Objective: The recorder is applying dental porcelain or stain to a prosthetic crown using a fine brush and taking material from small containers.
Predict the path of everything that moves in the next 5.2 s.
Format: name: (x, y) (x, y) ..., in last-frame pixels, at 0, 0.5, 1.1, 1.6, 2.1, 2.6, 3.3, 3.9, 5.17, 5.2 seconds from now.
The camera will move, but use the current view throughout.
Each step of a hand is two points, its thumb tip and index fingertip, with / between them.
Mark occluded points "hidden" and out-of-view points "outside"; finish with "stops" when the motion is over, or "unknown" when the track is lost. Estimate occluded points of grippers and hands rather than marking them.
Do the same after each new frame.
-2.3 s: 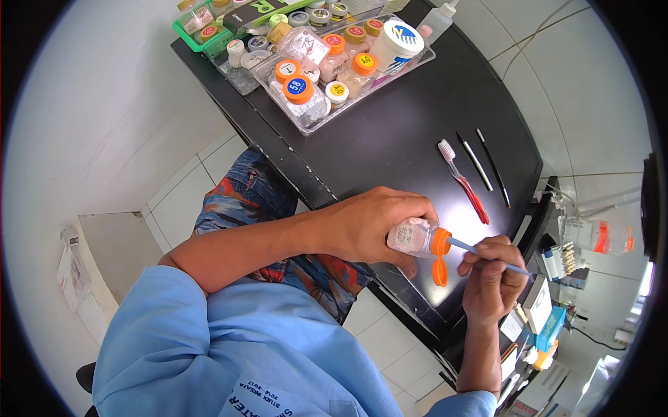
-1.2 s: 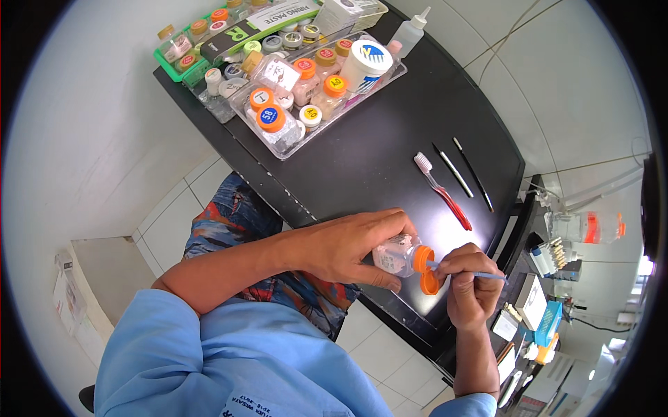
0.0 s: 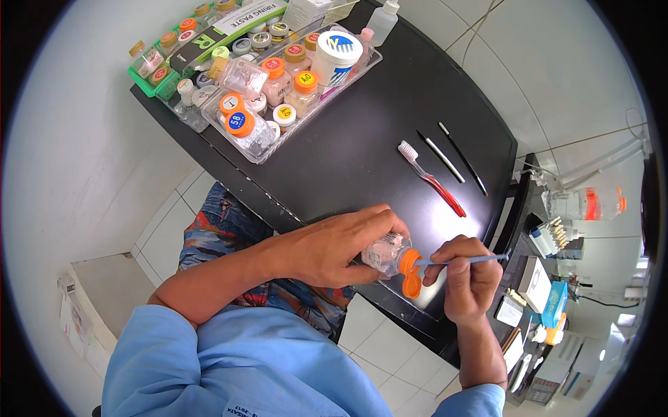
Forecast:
orange-capped bottle of pink powder: (390, 256) (391, 254) (391, 245) (394, 248) (393, 249) (396, 252) (400, 249) (404, 242) (396, 249) (395, 249)
light blue brush tool: (461, 261) (460, 265) (470, 271) (464, 278) (457, 286) (468, 271) (468, 264) (472, 267) (464, 279) (460, 277)
left hand: (371, 275)/(403, 238) (376, 274)/(401, 235) (383, 276)/(399, 229) (383, 276)/(398, 232) (382, 271)/(411, 229) (382, 281)/(414, 230) (385, 281)/(416, 226) (388, 266)/(417, 215) (384, 280)/(407, 225) (383, 280)/(407, 226)
right hand: (456, 256)/(437, 256) (455, 259)/(435, 256) (462, 263)/(449, 260) (438, 264)/(435, 261) (433, 274)/(431, 272) (449, 264)/(440, 263) (461, 254)/(444, 257) (460, 258)/(445, 258) (442, 270)/(435, 271) (438, 265)/(431, 268)

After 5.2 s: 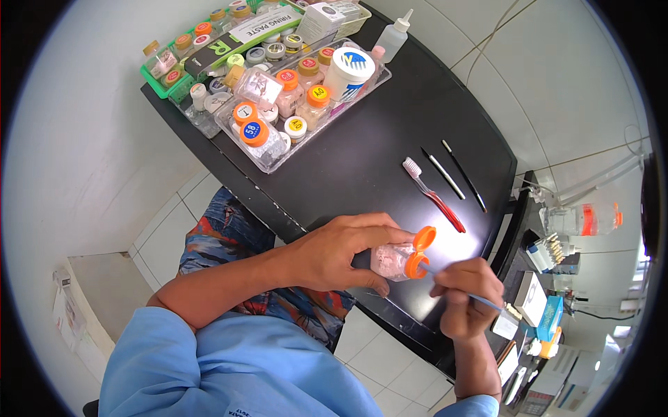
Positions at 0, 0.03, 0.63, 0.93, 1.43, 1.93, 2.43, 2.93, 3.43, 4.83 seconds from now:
orange-capped bottle of pink powder: (398, 262) (396, 261) (397, 269) (386, 262) (396, 264) (393, 267) (386, 272) (389, 275) (388, 267) (379, 256)
light blue brush tool: (462, 291) (459, 289) (467, 291) (450, 297) (465, 287) (476, 291) (454, 292) (456, 296) (453, 300) (437, 291)
left hand: (384, 291)/(409, 239) (384, 292)/(409, 240) (382, 298)/(408, 245) (384, 295)/(392, 241) (382, 292)/(416, 244) (383, 294)/(406, 255) (384, 292)/(395, 256) (381, 301)/(403, 262) (386, 296)/(398, 254) (367, 281)/(398, 244)
right hand: (441, 282)/(435, 283) (438, 277)/(431, 280) (452, 284)/(437, 284) (442, 284)/(432, 285) (444, 283)/(440, 282) (458, 282)/(447, 282) (437, 285)/(425, 288) (430, 289)/(424, 284) (431, 289)/(426, 285) (415, 282)/(424, 270)

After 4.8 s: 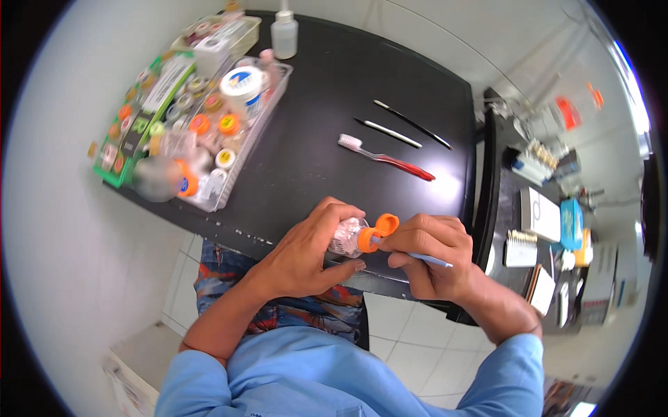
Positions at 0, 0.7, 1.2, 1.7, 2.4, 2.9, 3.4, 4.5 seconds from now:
orange-capped bottle of pink powder: (353, 239) (338, 231) (344, 242) (334, 238) (295, 222) (286, 211) (300, 193) (371, 213)
light blue brush tool: (413, 254) (416, 249) (403, 263) (412, 238) (387, 193) (403, 168) (394, 152) (437, 189)
left hand: (352, 266)/(365, 221) (348, 255)/(349, 210) (360, 259)/(345, 218) (358, 254)/(338, 213) (313, 246)/(304, 199) (302, 231)/(292, 183) (329, 213)/(302, 172) (374, 236)/(371, 180)
right hand: (390, 252)/(389, 239) (392, 252)/(394, 240) (378, 270)/(376, 255) (390, 250)/(391, 234) (387, 200)/(364, 202) (396, 186)/(382, 195) (392, 170)/(378, 177) (435, 195)/(412, 168)

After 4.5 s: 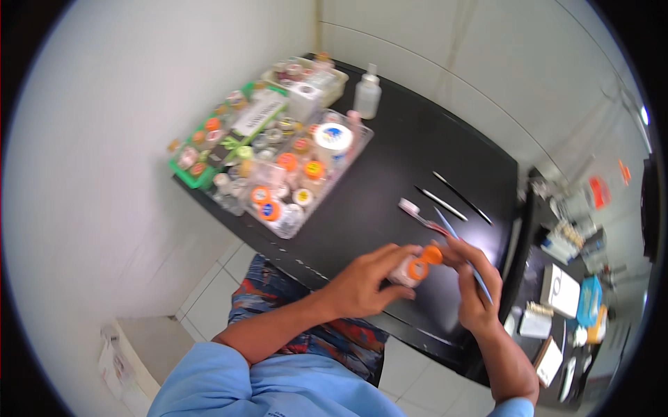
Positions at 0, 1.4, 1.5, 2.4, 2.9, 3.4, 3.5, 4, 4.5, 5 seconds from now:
orange-capped bottle of pink powder: (409, 271) (298, 182) (294, 183) (301, 198) stops
light blue brush tool: (467, 259) (470, 247) (467, 245) (480, 251) (486, 248) (443, 279) (436, 281) (424, 305) (449, 278) (441, 289)
white jar with blue label: (332, 145) (332, 145) (332, 145) (354, 159) (375, 222) (401, 255) (406, 269) (401, 281) (375, 286) (382, 281)
white jar lid with blue logo: (333, 137) (333, 137) (333, 137) (347, 141) (375, 205) (415, 256) (424, 272) (420, 284) (440, 259) (428, 269)
left hand: (408, 291)/(415, 244) (301, 202)/(296, 164) (297, 202)/(294, 165) (352, 179)/(362, 116) (369, 241)/(387, 169) (392, 282)/(409, 233) (399, 292)/(415, 249) (390, 294)/(404, 257) (368, 304)/(390, 269) (374, 306)/(394, 267)
right hand: (464, 264)/(450, 239) (464, 244)/(452, 227) (460, 244)/(449, 227) (478, 246)/(463, 233) (471, 246)/(458, 256) (410, 292)/(437, 239) (402, 301)/(429, 244) (420, 296)/(415, 260) (438, 278)/(438, 240) (429, 287)/(430, 244)

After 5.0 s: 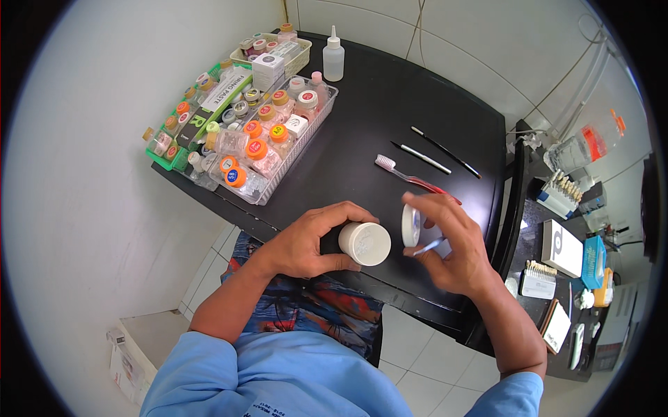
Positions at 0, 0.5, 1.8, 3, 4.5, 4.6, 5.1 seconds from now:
light blue brush tool: (429, 247) (408, 272) (420, 233) (413, 228) (469, 204) (469, 202) (495, 172)
white jar with blue label: (364, 243) (376, 248) (314, 48) (355, 95) stops
orange-capped bottle of beige powder with yellow sticker: (281, 140) (281, 140) (281, 140) (281, 141) (450, 193) (447, 192) (428, 172)
white jar lid with blue logo: (411, 225) (397, 248) (314, 41) (356, 87) stops
left hand: (358, 271)/(376, 226) (371, 278)/(384, 233) (326, 74)/(324, 28) (281, 143)/(283, 123) (454, 146)/(467, 159) (448, 145)/(463, 159) (430, 199)/(434, 167)
right hand: (416, 246)/(410, 196) (411, 261)/(381, 231) (396, 250)/(408, 186) (397, 245)/(398, 199) (435, 207)/(448, 174) (433, 212)/(445, 182) (479, 185)/(471, 173)

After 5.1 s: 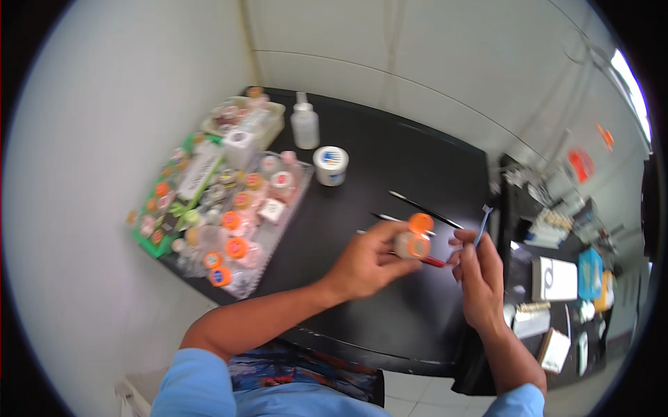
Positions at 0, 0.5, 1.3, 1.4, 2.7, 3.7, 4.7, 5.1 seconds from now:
light blue brush tool: (480, 231) (479, 284) (460, 273) (460, 272) (463, 277) (466, 267) (450, 281) (450, 285)
orange-capped bottle of beige powder with yellow sticker: (411, 245) (409, 251) (406, 258) (407, 257) (412, 260) (414, 249) (407, 258) (404, 261)
left hand: (415, 267)/(418, 232) (411, 271)/(412, 235) (417, 285)/(414, 240) (416, 284)/(413, 239) (411, 283)/(421, 242) (405, 278)/(412, 216) (412, 276)/(411, 239) (416, 277)/(402, 243)
right hand: (464, 248)/(456, 234) (462, 282)/(455, 271) (454, 271)/(448, 259) (454, 269)/(449, 257) (455, 274)/(448, 268) (458, 268)/(443, 254) (435, 283)/(434, 272) (436, 287)/(435, 274)

